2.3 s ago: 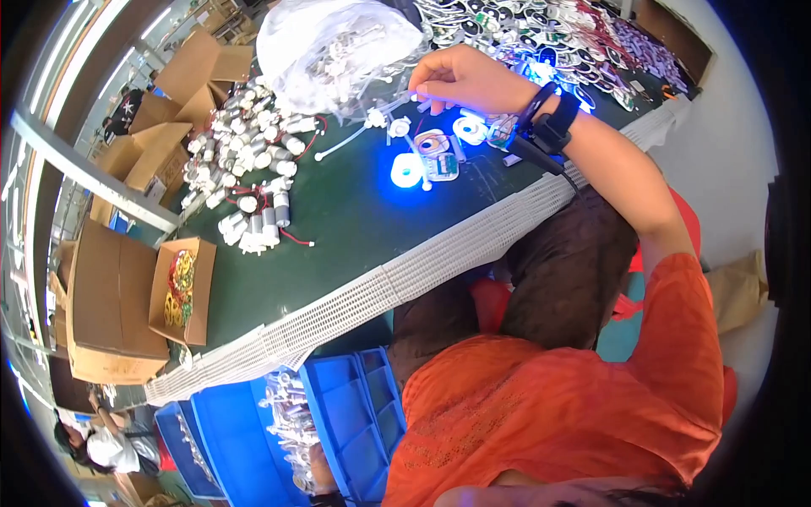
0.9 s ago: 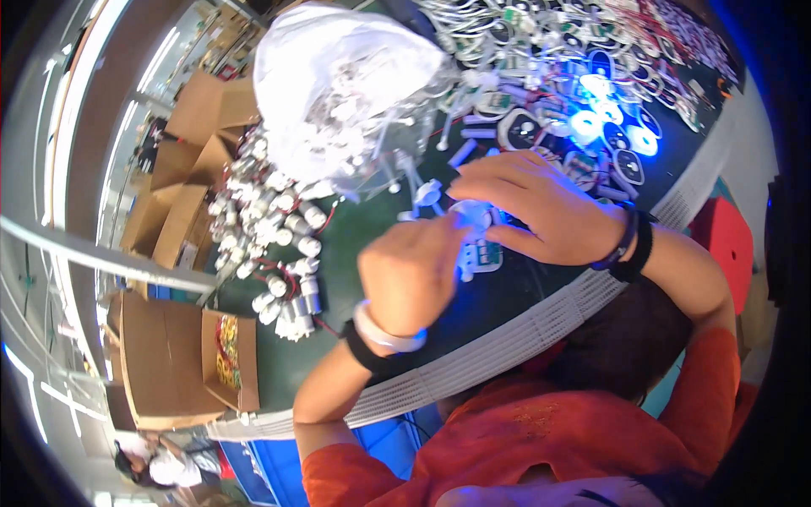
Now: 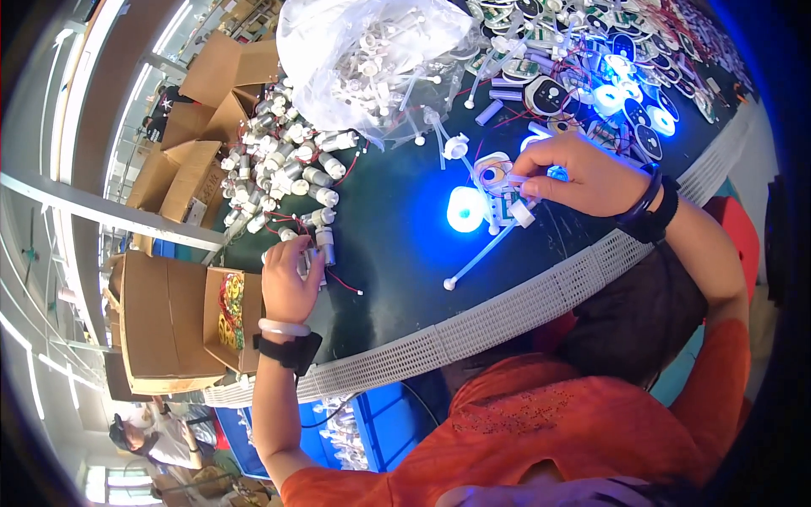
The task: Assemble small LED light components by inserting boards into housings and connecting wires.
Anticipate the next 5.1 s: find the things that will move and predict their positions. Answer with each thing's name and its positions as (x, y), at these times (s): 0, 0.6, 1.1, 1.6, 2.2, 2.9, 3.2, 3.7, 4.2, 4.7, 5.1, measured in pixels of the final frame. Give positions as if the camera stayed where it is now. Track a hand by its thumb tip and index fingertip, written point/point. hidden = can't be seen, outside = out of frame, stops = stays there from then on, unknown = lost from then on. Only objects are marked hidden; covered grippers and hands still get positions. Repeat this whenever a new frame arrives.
clear tube with white valve: (521, 213) (522, 233) (526, 232) (531, 240) (532, 260) (499, 272) (518, 268) (535, 277) (537, 259) (568, 231) (559, 226)
grey and white pump motor with red wire: (305, 260) (411, 217) (487, 210) (493, 219) (501, 239) (505, 236) (519, 231) (519, 248) hidden hidden hidden
left hand: (321, 257)/(310, 245) (423, 235)/(412, 203) (493, 235)/(495, 185) (496, 243)/(495, 197) (513, 261)/(508, 215) (514, 257)/(502, 191) (467, 278)/(470, 260) (462, 261)/(466, 269) (460, 184)/(468, 189) (480, 222)/(509, 205) (457, 215)/(485, 190)
right hand: (528, 189)/(519, 179) (515, 218)/(509, 211) (521, 215)/(524, 201) (536, 223)/(539, 215) (540, 246)/(537, 236) (521, 252)/(519, 233) (564, 94)/(566, 83) (541, 249)/(540, 224) (513, 197)/(505, 203) (534, 164)/(523, 175) (531, 161)/(520, 170)

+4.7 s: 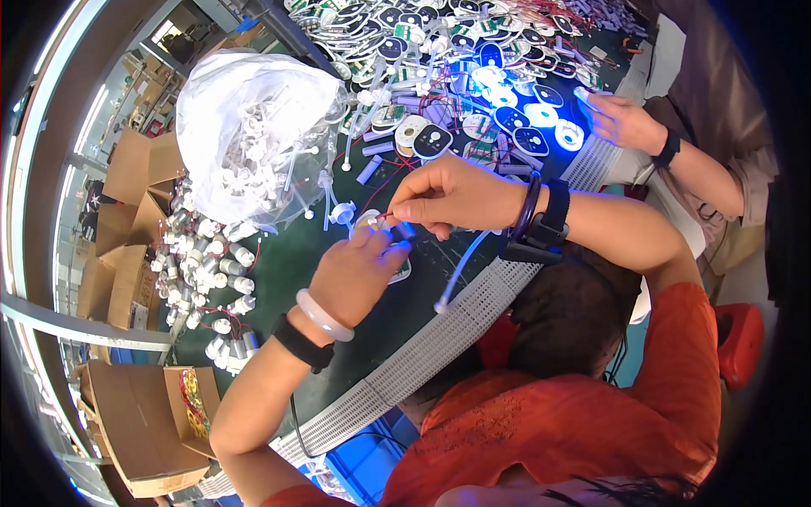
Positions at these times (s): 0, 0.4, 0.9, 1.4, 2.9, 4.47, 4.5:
clear tube with white valve: (471, 253) (466, 250) (475, 237) (476, 233) (495, 215) (476, 249) (475, 249)
left hand: (379, 275)/(402, 251) (355, 276)/(372, 247) (369, 226)/(379, 213) (314, 224)/(316, 215) (430, 206)/(436, 195) (283, 353)/(273, 334) (283, 352)/(274, 332)
right hand: (399, 215)/(396, 225) (396, 213)/(392, 222) (404, 199)/(402, 211) (400, 193)/(400, 201) (418, 173)/(411, 181) (392, 213)/(395, 216) (392, 215)/(395, 218)

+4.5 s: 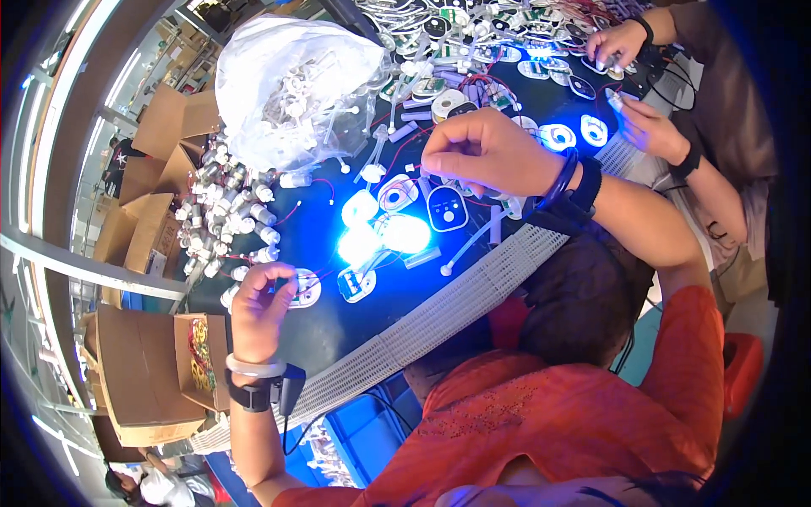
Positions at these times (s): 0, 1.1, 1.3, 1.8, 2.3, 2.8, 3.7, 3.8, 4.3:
clear tube with white valve: (504, 209) (496, 234) (495, 233) (497, 234) (495, 235) (499, 229) stops
green circuit board in black-faced white panel with battery: hidden (401, 180) (407, 176) (408, 172) (410, 174) (415, 177) stops
white panel with green circuit board and battery: (303, 289) hidden hidden hidden hidden hidden (348, 286) stops
left hand: (301, 299)/(295, 278) (404, 183)/(397, 167) (401, 176)/(403, 166) (403, 182)/(407, 171) (405, 185)/(408, 172) (408, 186)/(419, 175) (419, 191)/(424, 178) stops
right hand: (430, 167)/(431, 172) (432, 187)/(435, 183) (431, 186)/(438, 184) (431, 174)/(434, 166) (434, 175)/(435, 172) (437, 173)/(435, 168) stops

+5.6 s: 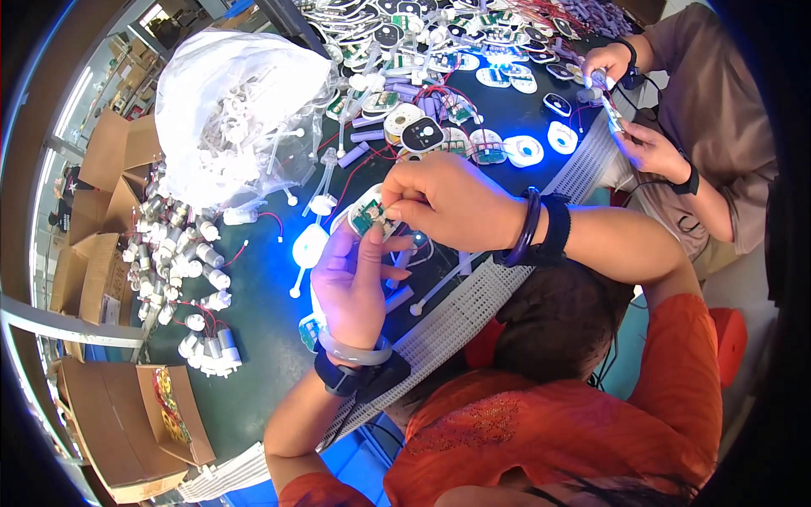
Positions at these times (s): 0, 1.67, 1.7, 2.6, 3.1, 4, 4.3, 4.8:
green circuit board in black-faced white panel with battery: (373, 213) (343, 202) (343, 202) (245, 219) (240, 218) (214, 91) (239, 87) (257, 76)
left hand: (377, 229)/(381, 209) (342, 214)/(341, 195) (340, 213)/(338, 194) (255, 220)/(254, 199) (248, 220)/(243, 202) (176, 68)/(188, 39) (220, 59)/(222, 28) (242, 52)/(241, 15)
right hand: (395, 208)/(399, 202) (393, 217)/(385, 204) (393, 220)/(387, 204) (398, 328)/(381, 324) (392, 311)/(388, 306) (376, 150)/(334, 151) (376, 163)/(342, 173) (375, 173)/(353, 192)

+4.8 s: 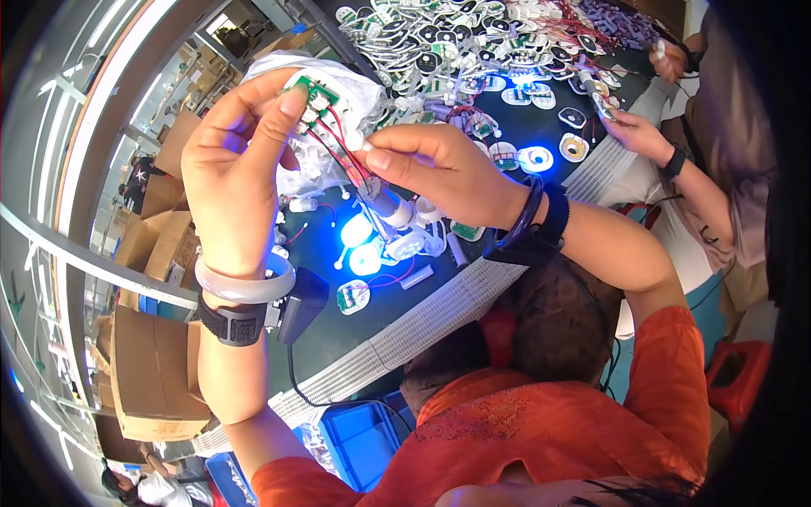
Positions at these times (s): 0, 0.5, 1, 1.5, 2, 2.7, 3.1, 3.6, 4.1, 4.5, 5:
clear tube with white valve: (427, 213) (457, 304) (418, 370) (397, 376) (443, 341) (277, 383) (233, 396) (245, 357) (244, 384) (243, 406) (243, 406)
grey and white pump motor with red wire: (387, 204) (430, 229) (477, 302) (464, 317) (503, 266) (333, 315) (238, 362) (244, 369) (249, 374) stops
green circuit board in black-faced white panel with battery: (317, 100) (390, 61) (421, 38) (437, 73) (441, 48) (255, 152) (192, 273) (261, 339) stops
grey and white pump motor with red wire: hidden hidden hidden hidden hidden hidden hidden (255, 312) (265, 304) (306, 274) (313, 256)
left hand: (299, 101)/(298, 80) (361, 48)/(366, 29) (344, 52)/(363, 11) (348, 73)/(382, 35) (381, 341)/(391, 332) (346, 386)/(324, 274) (237, 387)/(263, 365) (270, 376)/(242, 374) (282, 321)/(262, 304) (320, 290)/(313, 269) (318, 279)/(305, 268)
right hand: (372, 161)/(366, 175) (403, 149)/(381, 177) (379, 169)/(418, 190) (395, 168)/(416, 191) (459, 90)/(442, 135) (238, 241)/(259, 278) (189, 331)/(195, 329) (317, 294)/(315, 291) (401, 267)/(398, 265) (426, 271)/(427, 268) (427, 243)/(426, 243)

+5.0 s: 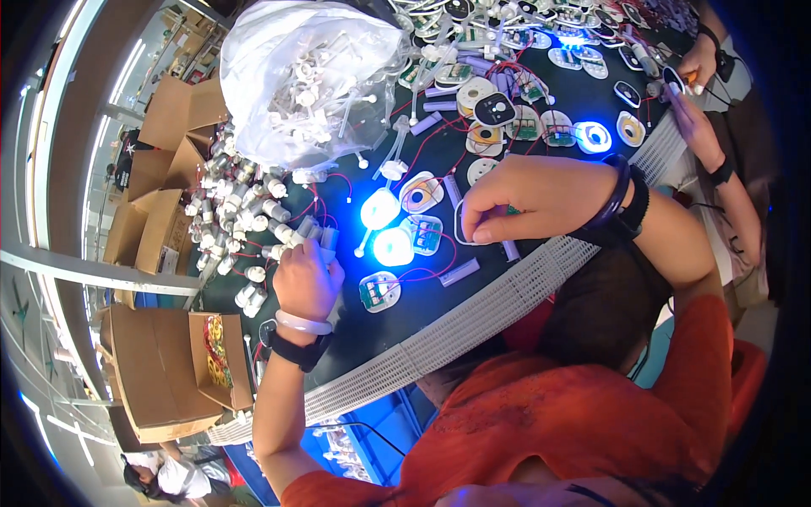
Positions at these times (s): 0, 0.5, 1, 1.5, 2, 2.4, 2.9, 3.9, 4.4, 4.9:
grey and white pump motor with red wire: (328, 245) (321, 261) (336, 188) (500, 152) (499, 163) (491, 191) (487, 239) (425, 301) (448, 234) (438, 233)
clear tube with white valve: (394, 170) (394, 170) (394, 170) (394, 170) (380, 173) (302, 222) (427, 324) (380, 354) (271, 342) (168, 269)
grey and white pump motor: hidden hidden hidden hidden hidden hidden (480, 73) (413, 270) (263, 282) (108, 241)
left hand: (332, 260)/(315, 249) (318, 266)/(320, 243) (313, 198)/(321, 175) (358, 182)/(353, 170) (338, 158)/(337, 152) (195, 203)/(218, 178) (411, 264)/(416, 233) (413, 290)/(430, 294) (260, 265)/(288, 276) (145, 245)/(164, 235)
right hand: (485, 239)/(479, 236) (486, 243)/(483, 236) (449, 206)/(428, 172) (487, 182)/(468, 134) (486, 193)/(469, 151) (470, 224)/(453, 178) (476, 261)/(457, 211) (470, 309)/(422, 270) (479, 252)/(448, 225) (467, 248)/(443, 230)

